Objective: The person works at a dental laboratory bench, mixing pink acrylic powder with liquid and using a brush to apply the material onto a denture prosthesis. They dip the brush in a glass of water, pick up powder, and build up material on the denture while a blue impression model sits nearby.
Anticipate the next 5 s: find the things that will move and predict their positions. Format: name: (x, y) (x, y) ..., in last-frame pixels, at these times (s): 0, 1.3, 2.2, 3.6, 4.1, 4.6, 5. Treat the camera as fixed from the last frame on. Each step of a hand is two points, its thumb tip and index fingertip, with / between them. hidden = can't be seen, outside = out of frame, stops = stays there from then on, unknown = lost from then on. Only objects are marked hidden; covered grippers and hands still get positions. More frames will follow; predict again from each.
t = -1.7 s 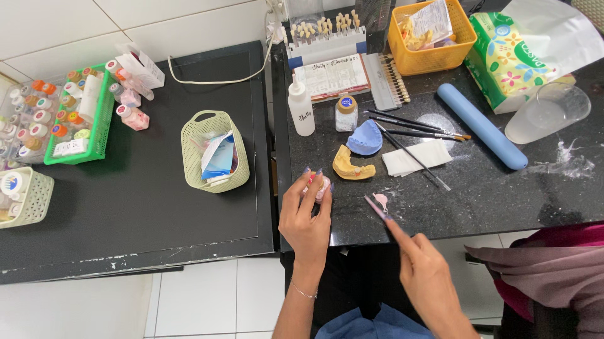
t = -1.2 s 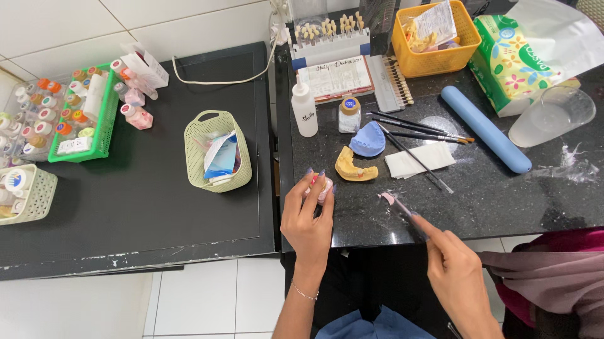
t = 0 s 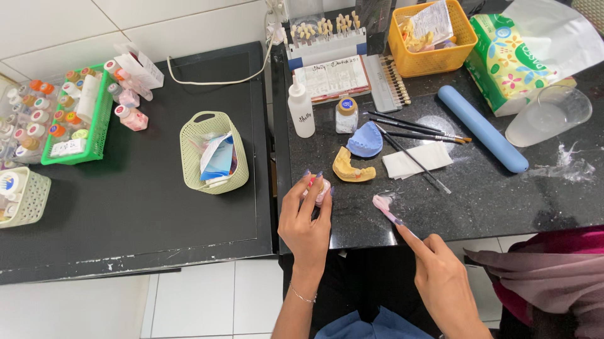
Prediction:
purple mixing spatula: (402, 226) (412, 217) (393, 241) (390, 227) (387, 228) (421, 216) (423, 195)
right hand: (417, 256)/(402, 224) (431, 250)/(418, 215) (393, 265)/(397, 228) (391, 251)/(388, 218) (396, 256)/(390, 226) (430, 234)/(428, 215) (439, 206)/(430, 193)

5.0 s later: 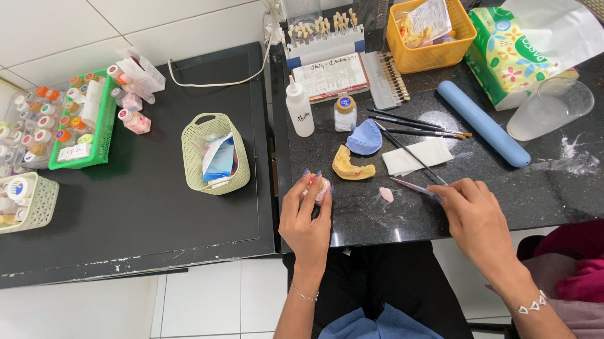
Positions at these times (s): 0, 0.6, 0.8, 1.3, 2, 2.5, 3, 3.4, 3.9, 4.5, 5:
purple mixing spatula: (425, 191) (411, 203) (412, 210) (415, 204) (416, 189) stops
thin black brush with white tip: (412, 154) (412, 154) (412, 154) (412, 154) (408, 156) (477, 124) (542, 110) (600, 97) (584, 108) (478, 199) (490, 170)
small pink powder jar with red-labelled lid: (319, 188) (317, 188) (317, 188) (315, 188) (315, 187) (314, 181) (307, 176) (307, 175) (307, 170) stops
left hand: (326, 192)/(320, 179) (325, 193)/(319, 179) (324, 191)/(317, 178) (324, 192)/(316, 178) (321, 190)/(313, 176) (320, 193)/(306, 171) (312, 192)/(291, 161) (318, 191)/(290, 159) (340, 193)/(340, 178) (350, 182)/(352, 170) (350, 181)/(350, 170)
right hand: (442, 202)/(432, 189) (433, 226)/(419, 203) (439, 244)/(415, 213) (429, 231)/(422, 204) (428, 184)/(441, 165) (508, 162)/(514, 160) unknown

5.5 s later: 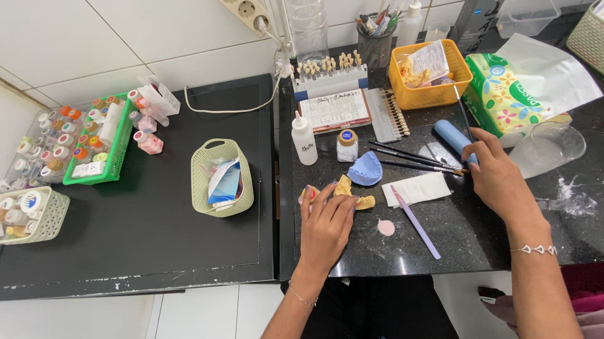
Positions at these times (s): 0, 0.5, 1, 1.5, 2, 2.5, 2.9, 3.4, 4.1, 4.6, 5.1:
thin black brush with white tip: (468, 129) (396, 92) (404, 66) (588, 115) (548, 106) (567, 130) (553, 148) (570, 168) (475, 221) (481, 204) (455, 165)
long light blue case: (475, 155) (399, 108) (387, 107) stops
clear plastic cup of water: (547, 150) (547, 150) (547, 150) (539, 152) (503, 152) (509, 151) stops
right hand: (469, 167)/(466, 154) (397, 117)/(394, 112) (394, 86)/(395, 76) (513, 145)/(558, 140) (478, 144)/(515, 139) (575, 173)/(559, 163) (561, 152)/(548, 161) (594, 209)/(572, 196) (490, 227)/(480, 214) (492, 215)/(483, 203) (463, 175)/(452, 163)

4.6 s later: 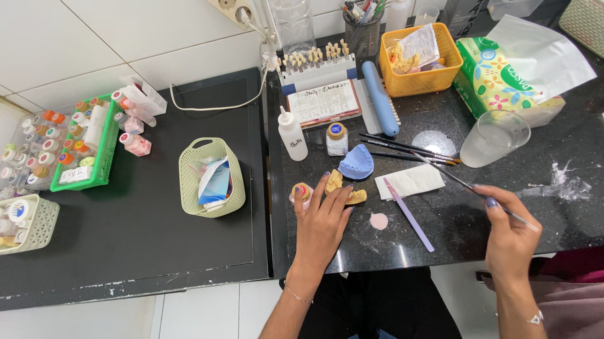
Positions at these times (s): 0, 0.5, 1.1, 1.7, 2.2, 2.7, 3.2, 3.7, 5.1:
thin black brush with white tip: (476, 191) (448, 153) (542, 158) (514, 195) (469, 213) (445, 225) (444, 227) (457, 224) (454, 202)
right hand: (487, 202)/(478, 190) (457, 163)/(445, 151) (579, 180)/(556, 174) (510, 186)/(522, 182) (470, 219)/(474, 209) (444, 239)/(448, 226) (442, 243)/(444, 231) (457, 237)/(463, 222) (442, 213)/(447, 196)

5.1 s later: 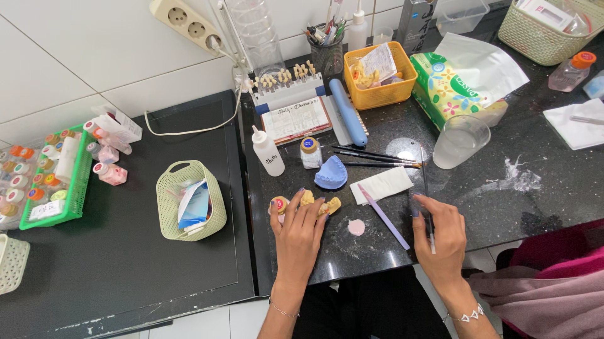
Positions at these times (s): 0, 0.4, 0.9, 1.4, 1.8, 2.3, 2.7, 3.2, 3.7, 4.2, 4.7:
thin black brush with white tip: (428, 202) (427, 202) (465, 207) (473, 209) (494, 185) (495, 187) (492, 186) (493, 185) (492, 186) (488, 182) (486, 181)
left hand: (325, 216)/(321, 201) (325, 215)/(322, 201) (324, 216)/(321, 203) (325, 216)/(321, 203) (318, 220)/(315, 204) (317, 223)/(313, 207) (313, 226)/(310, 208) stops
right hand: (418, 215)/(420, 198) (419, 215)/(417, 199) (455, 208)/(455, 199) (468, 209)/(463, 201) (485, 186)/(487, 176) (490, 180)/(490, 172) (480, 178)/(480, 171) (481, 179)/(478, 172) (479, 179)/(476, 173) (479, 176)/(475, 167) (477, 174)/(472, 168)

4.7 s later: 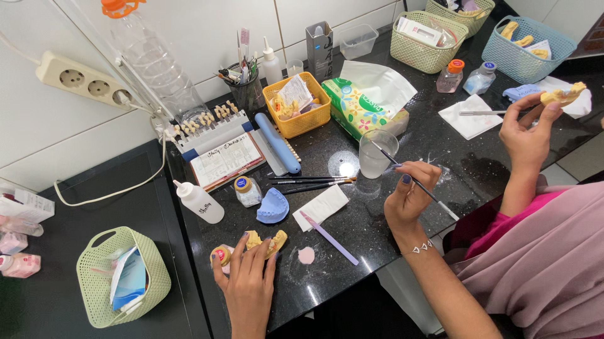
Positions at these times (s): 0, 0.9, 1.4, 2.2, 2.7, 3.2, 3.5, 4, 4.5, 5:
thin black brush with white tip: (413, 180) (416, 178) (530, 164) (548, 87) (422, 171) (393, 177) (392, 178) (396, 177) (419, 158) (429, 164)
left hand: (273, 261)/(266, 245) (273, 260)/(267, 242) (275, 261)/(268, 243) (278, 258)/(272, 239) (281, 257)/(275, 239) stops
right hand: (404, 176)/(400, 171) (407, 176)/(402, 170) (509, 162)/(499, 145) (601, 102)/(574, 83) (415, 165)/(410, 155) (384, 173)/(380, 167) (383, 175)/(379, 169) (388, 173)/(382, 168) (409, 154)/(405, 154) (412, 162)/(407, 160)

